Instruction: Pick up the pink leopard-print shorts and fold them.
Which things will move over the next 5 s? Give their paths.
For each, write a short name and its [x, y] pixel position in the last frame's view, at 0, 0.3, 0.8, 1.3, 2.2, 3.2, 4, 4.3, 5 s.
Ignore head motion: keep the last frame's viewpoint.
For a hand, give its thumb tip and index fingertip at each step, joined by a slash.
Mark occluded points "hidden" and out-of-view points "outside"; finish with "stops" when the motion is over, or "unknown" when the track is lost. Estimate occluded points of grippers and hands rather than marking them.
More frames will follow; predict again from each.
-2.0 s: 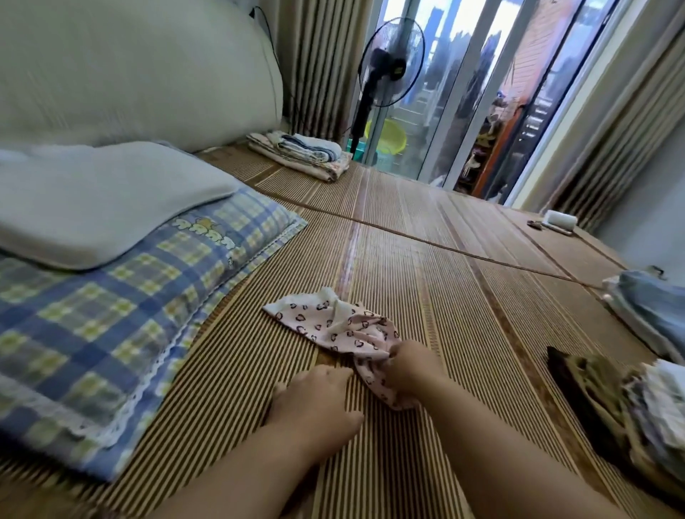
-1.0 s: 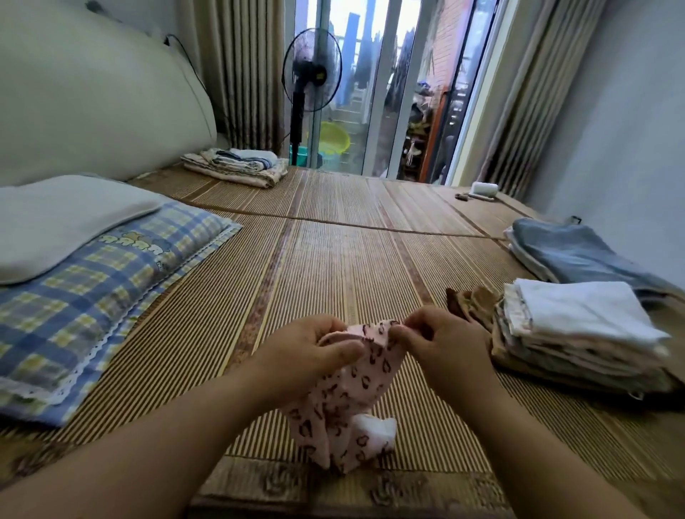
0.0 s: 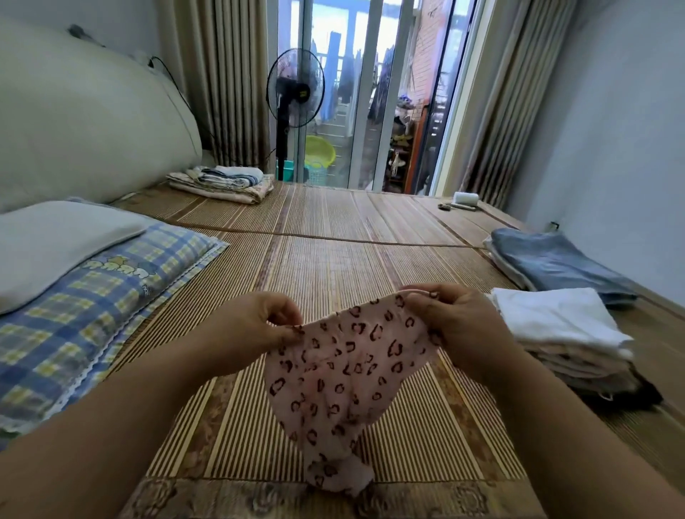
pink leopard-print shorts: [342, 380] [358, 346] [341, 312] [354, 335] [365, 297] [367, 384] [387, 422] [481, 441] [540, 305]
left hand: [301, 331]/[303, 330] [303, 299]/[297, 306] [299, 191]/[294, 181] [377, 164]/[372, 207] [355, 213]/[358, 225] [349, 333]/[343, 345] [354, 421]/[369, 377] [441, 439]/[446, 379] [510, 304]/[515, 269]
right hand: [410, 299]/[398, 291] [431, 216]/[428, 218] [447, 202]/[447, 195] [355, 217]/[373, 198] [411, 217]/[404, 211] [396, 350]/[396, 353] [413, 399]/[390, 376] [503, 420]/[488, 379] [567, 305]/[557, 278]

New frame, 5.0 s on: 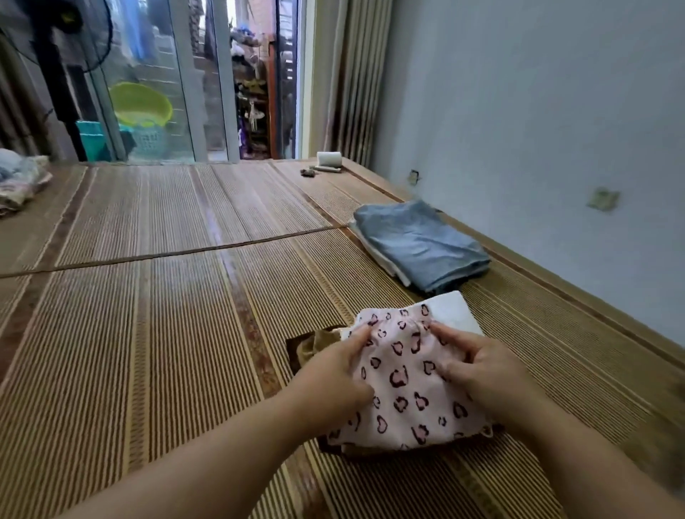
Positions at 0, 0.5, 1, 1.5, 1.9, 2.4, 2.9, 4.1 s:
pink leopard-print shorts: [407, 380] [446, 234] [519, 233] [446, 311] [433, 320] [433, 320] [426, 339] [501, 224]
stack of folded white and brown clothes: [396, 375] [396, 375] [396, 375] [396, 375] [396, 375] [396, 375] [418, 369] [499, 243]
left hand: [370, 387]/[372, 318] [389, 245]/[385, 177] [481, 240]/[452, 196] [409, 324]/[405, 281] [458, 362]/[410, 311] [368, 317]/[331, 305] [344, 323]/[359, 358] [491, 230]/[467, 231]
right hand: [439, 364]/[423, 322] [512, 249]/[463, 191] [535, 257]/[493, 196] [470, 317]/[445, 277] [427, 346]/[426, 301] [464, 305]/[472, 311] [463, 314]/[447, 352] [517, 225]/[498, 226]

